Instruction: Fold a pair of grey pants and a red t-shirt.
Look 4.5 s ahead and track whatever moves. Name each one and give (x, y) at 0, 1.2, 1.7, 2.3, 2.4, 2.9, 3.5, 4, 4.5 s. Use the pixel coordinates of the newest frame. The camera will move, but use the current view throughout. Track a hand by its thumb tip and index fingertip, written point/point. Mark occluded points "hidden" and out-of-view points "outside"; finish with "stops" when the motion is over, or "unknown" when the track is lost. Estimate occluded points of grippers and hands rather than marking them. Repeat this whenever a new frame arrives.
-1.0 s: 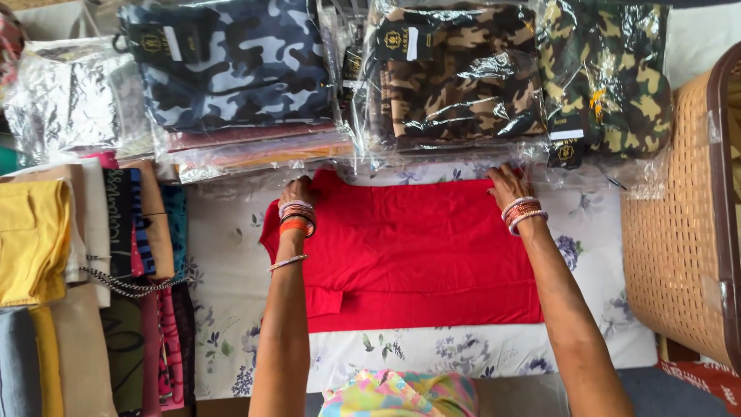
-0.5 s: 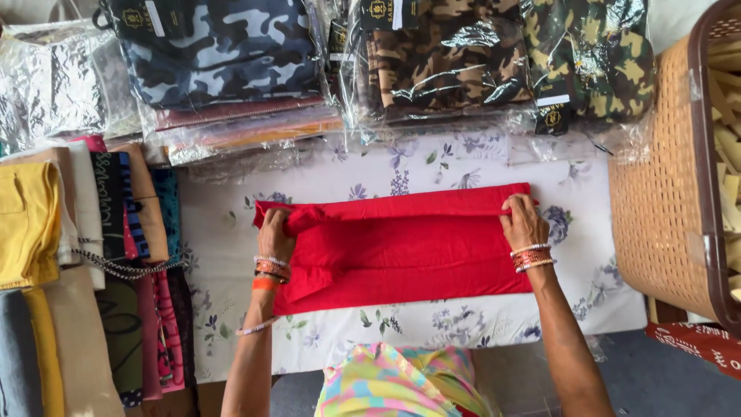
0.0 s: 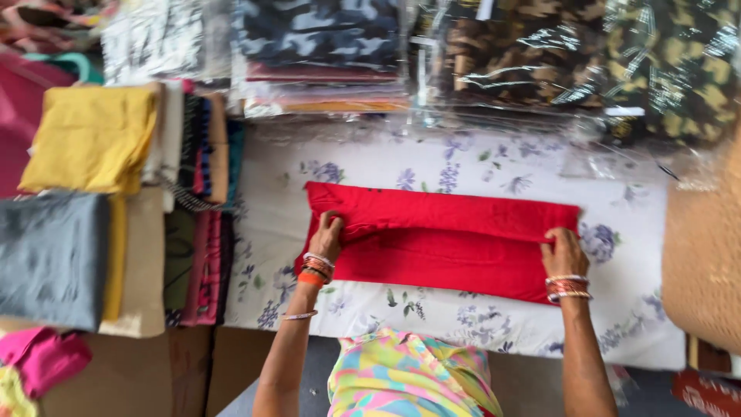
left hand: (331, 235)/(340, 222) (384, 211)/(381, 185) (352, 191)/(342, 167) (341, 193)/(340, 187) (339, 195)/(340, 192) (335, 219)/(327, 206) (326, 220)/(318, 203) (355, 229)/(349, 206) (365, 225)/(355, 200)
right hand: (542, 239)/(549, 234) (421, 233)/(434, 200) (556, 212)/(582, 189) (423, 227)/(419, 212) (377, 244)/(378, 224) (374, 219)/(379, 214) (372, 221)/(374, 215) (360, 245)/(360, 214) (377, 229)/(388, 197)

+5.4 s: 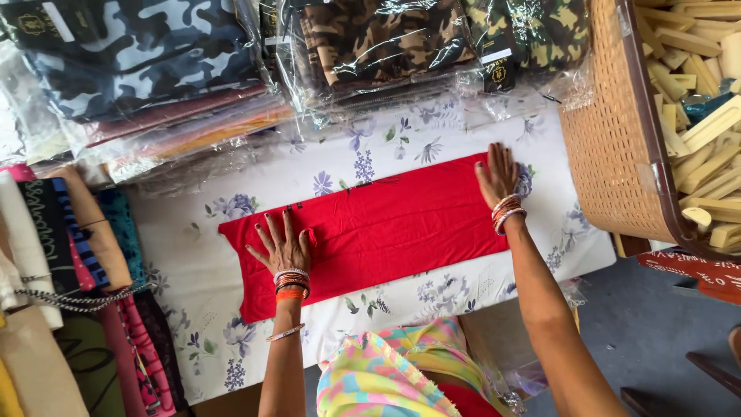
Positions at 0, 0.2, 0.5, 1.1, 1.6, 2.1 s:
red t-shirt: (376, 235) (367, 229) (368, 234) (371, 236) (368, 241) (322, 252)
left hand: (303, 230)/(283, 210) (315, 236)/(292, 217) (337, 254)/(319, 233) (347, 249)/(342, 228) (338, 256)/(341, 233) (265, 325)/(278, 293)
right hand: (480, 162)/(496, 140) (497, 186)/(510, 180) (483, 198)/(504, 191) (477, 187)/(496, 190) (476, 187)/(473, 185) (371, 211)/(372, 200)

